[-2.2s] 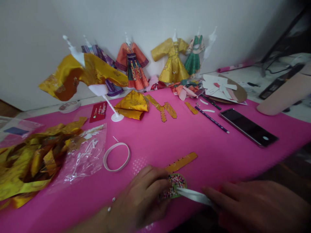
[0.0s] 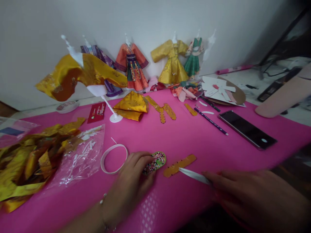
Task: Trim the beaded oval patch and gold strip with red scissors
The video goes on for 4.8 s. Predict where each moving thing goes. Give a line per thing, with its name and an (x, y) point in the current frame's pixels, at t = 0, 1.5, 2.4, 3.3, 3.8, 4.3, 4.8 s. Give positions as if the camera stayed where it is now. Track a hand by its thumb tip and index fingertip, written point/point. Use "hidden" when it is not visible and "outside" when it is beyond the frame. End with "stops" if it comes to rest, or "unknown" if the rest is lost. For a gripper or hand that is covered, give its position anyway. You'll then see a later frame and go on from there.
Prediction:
red-handled scissors: (210, 181) (204, 185) (203, 184) (205, 180) (205, 182) (205, 185) (203, 195)
beaded green oval patch: (154, 162) (152, 160) (152, 160) (152, 160) (153, 162) (157, 169) (165, 183)
left hand: (152, 168)/(157, 162) (169, 190)/(175, 185) (170, 190)/(176, 188) (169, 192)/(176, 189) (150, 168)/(158, 158) (155, 173)/(159, 166) (164, 188)/(168, 181)
right hand: (224, 191)/(209, 189) (217, 189)/(198, 186) (215, 190)/(205, 193) (217, 186)/(203, 186) unknown

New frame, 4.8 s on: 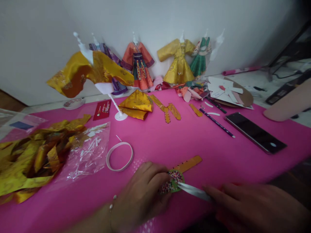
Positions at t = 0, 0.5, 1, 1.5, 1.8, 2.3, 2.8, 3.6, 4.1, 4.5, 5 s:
red-handled scissors: (209, 197) (209, 197) (209, 198) (209, 198) (207, 197) (210, 184) (209, 184) (209, 185) (209, 185) (212, 182) (212, 180)
beaded green oval patch: (171, 183) (172, 184) (172, 185) (172, 185) (169, 180) (158, 162) stops
left hand: (169, 187)/(174, 180) (169, 189)/(174, 182) (170, 190)/(175, 183) (169, 190)/(175, 184) (166, 184)/(174, 178) (155, 167)/(162, 161) (168, 188)/(177, 188) (174, 193)/(178, 191) (177, 194)/(178, 191) (174, 196)/(179, 193) (154, 167)/(163, 158)
right hand: (229, 201)/(207, 197) (227, 203)/(205, 197) (228, 203)/(206, 198) (230, 202)/(209, 200) (226, 203)/(205, 196) (226, 190)/(206, 186) (224, 190)/(211, 193) (224, 191)/(208, 191) (223, 191)/(206, 188) (228, 190)/(208, 185) (226, 190)/(210, 187)

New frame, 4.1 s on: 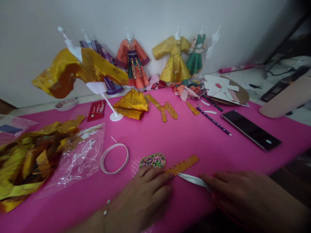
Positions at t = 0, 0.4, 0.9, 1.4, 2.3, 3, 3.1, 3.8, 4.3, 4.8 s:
red-handled scissors: (207, 184) (209, 181) (209, 180) (209, 184) (206, 204) (205, 202) (206, 196) (210, 182) (208, 185) (205, 189)
beaded green oval patch: (153, 162) (153, 162) (154, 163) (158, 170) (170, 193) (168, 192) (167, 186) (154, 162) stops
left hand: (173, 196)/(175, 192) (171, 198)/(176, 195) (150, 169)/(159, 159) (156, 173)/(160, 164) (172, 198)/(174, 189) (169, 196)/(173, 188) (164, 189)/(169, 182) (156, 180)/(168, 173) (168, 191)/(177, 190) (168, 192)/(176, 190)
right hand: (220, 191)/(203, 188) (225, 189)/(206, 185) (223, 189)/(208, 186) (224, 191)/(208, 190) (228, 205)/(203, 201) (225, 206)/(201, 203) (225, 202)/(203, 199) (224, 187)/(212, 191) (224, 192)/(212, 195) (220, 194)/(200, 190)

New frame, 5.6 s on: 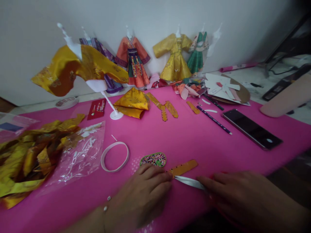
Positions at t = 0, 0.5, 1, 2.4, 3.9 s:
red-handled scissors: (204, 187) (204, 187) (204, 187) (209, 180) (203, 184)
beaded green oval patch: (153, 160) (153, 160) (153, 160) (154, 162) (160, 167)
left hand: (167, 191)/(177, 189) (167, 191)/(177, 189) (166, 191)/(178, 189) (149, 170)/(159, 161) (154, 172)/(164, 169)
right hand: (217, 193)/(201, 190) (217, 192)/(200, 187) (217, 192)/(202, 189) (225, 187)/(207, 184) (219, 195)/(205, 192)

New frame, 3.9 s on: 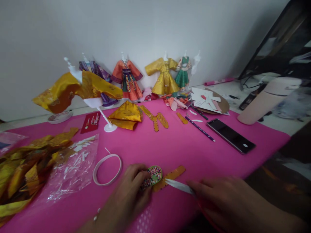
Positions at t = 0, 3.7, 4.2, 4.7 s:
red-handled scissors: (193, 191) hidden hidden (193, 184)
beaded green oval patch: (151, 177) hidden hidden (177, 192)

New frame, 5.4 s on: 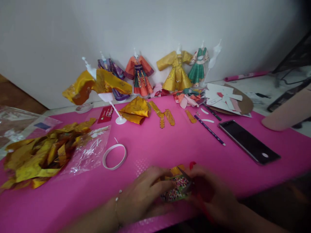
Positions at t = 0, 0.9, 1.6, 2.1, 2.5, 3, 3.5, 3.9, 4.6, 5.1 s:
red-handled scissors: (191, 183) (190, 186) (190, 186) (190, 186) (189, 189) stops
beaded green oval patch: (176, 189) (175, 189) (176, 190) (173, 188) (173, 190) (173, 192) (174, 192) (177, 193) stops
left hand: (175, 210)/(178, 186) (176, 203)/(187, 193) (177, 203)/(185, 191) (174, 199)/(187, 192) (175, 203)/(186, 196) (172, 199)/(184, 197) (176, 202)/(185, 196) (175, 205)/(181, 196) (171, 196)/(173, 196) (168, 194)/(178, 191)
right hand: (187, 193)/(186, 179) (188, 193)/(185, 181) (190, 194)/(184, 183) stops

